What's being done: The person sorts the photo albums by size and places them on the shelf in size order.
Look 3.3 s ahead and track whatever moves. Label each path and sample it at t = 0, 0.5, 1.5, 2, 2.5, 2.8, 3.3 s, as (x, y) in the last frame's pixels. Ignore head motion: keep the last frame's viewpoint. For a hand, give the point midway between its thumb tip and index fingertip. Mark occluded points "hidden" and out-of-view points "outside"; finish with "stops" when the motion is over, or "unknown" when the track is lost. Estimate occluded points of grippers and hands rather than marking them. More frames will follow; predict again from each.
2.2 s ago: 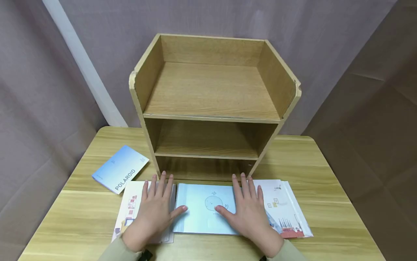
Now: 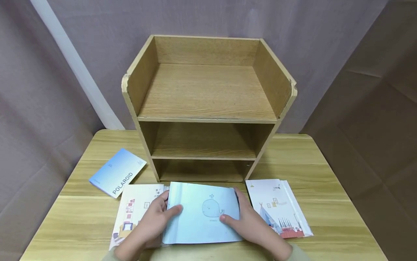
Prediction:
light blue whale album stack: (203, 213) (199, 204) (204, 186) (210, 171) (214, 154) (212, 147) (207, 146)
left hand: (190, 198) (180, 190) (177, 179) (175, 181) (177, 169) (176, 163) (171, 163)
right hand: (235, 199) (238, 192) (246, 189) (256, 177) (261, 163) (258, 156) (249, 163)

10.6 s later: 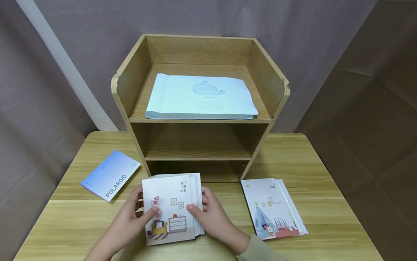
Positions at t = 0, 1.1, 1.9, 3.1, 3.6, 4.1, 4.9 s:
armchair and dresser cover album stack: (173, 208) (186, 177) (184, 173) (171, 158) (171, 154) (172, 153) (171, 143)
left hand: (162, 195) (178, 187) (172, 183) (160, 168) (164, 170) (164, 171) (164, 166)
right hand: (197, 196) (215, 168) (209, 172) (200, 182) (200, 177) (201, 177) (199, 167)

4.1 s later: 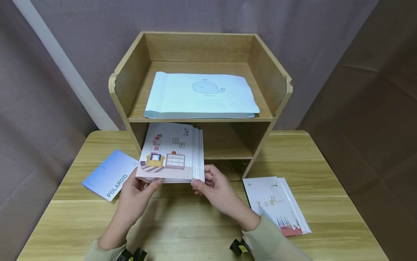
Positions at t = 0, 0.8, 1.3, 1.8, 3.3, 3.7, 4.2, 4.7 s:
armchair and dresser cover album stack: (173, 152) (172, 142) (172, 137) stops
left hand: (165, 171) (165, 166) (165, 164) (164, 161) (209, 187) (225, 194) (254, 211) (262, 215)
right hand: (202, 176) (200, 167) (203, 165) (206, 164) (259, 192) (276, 193) (289, 194) (293, 197)

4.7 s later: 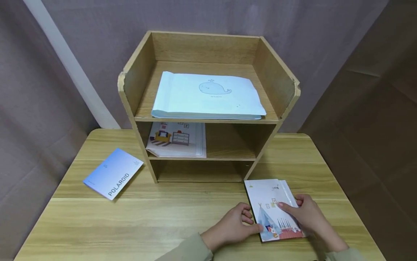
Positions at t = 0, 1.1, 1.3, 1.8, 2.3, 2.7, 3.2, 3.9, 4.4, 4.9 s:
teepee cover album stack: (276, 209) (275, 209) (276, 209) (274, 210) (274, 209) (273, 210) (273, 213) (246, 207) (231, 200) (225, 197)
left hand: (264, 217) (264, 215) (263, 215) (261, 214) (262, 217) (261, 216) (261, 216) (237, 207) (223, 197) (218, 191)
right hand: (294, 199) (288, 205) (292, 203) (289, 204) (292, 204) (294, 202) (293, 202) (268, 197) (254, 190) (249, 185)

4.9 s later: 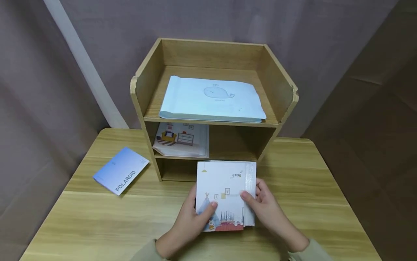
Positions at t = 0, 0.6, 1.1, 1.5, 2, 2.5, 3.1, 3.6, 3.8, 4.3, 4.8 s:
teepee cover album stack: (225, 196) (222, 182) (222, 173) (222, 171) (223, 168) (223, 165) (227, 157) (230, 152) (229, 148) (228, 143) (227, 139)
left hand: (219, 191) (214, 176) (212, 167) (212, 166) (211, 172) (210, 175) (214, 167) (215, 163) (215, 160) (215, 153) (214, 147)
right hand: (249, 186) (248, 188) (246, 190) (246, 189) (247, 186) (250, 183) (255, 175) (256, 170) (256, 168) (259, 164) (260, 161)

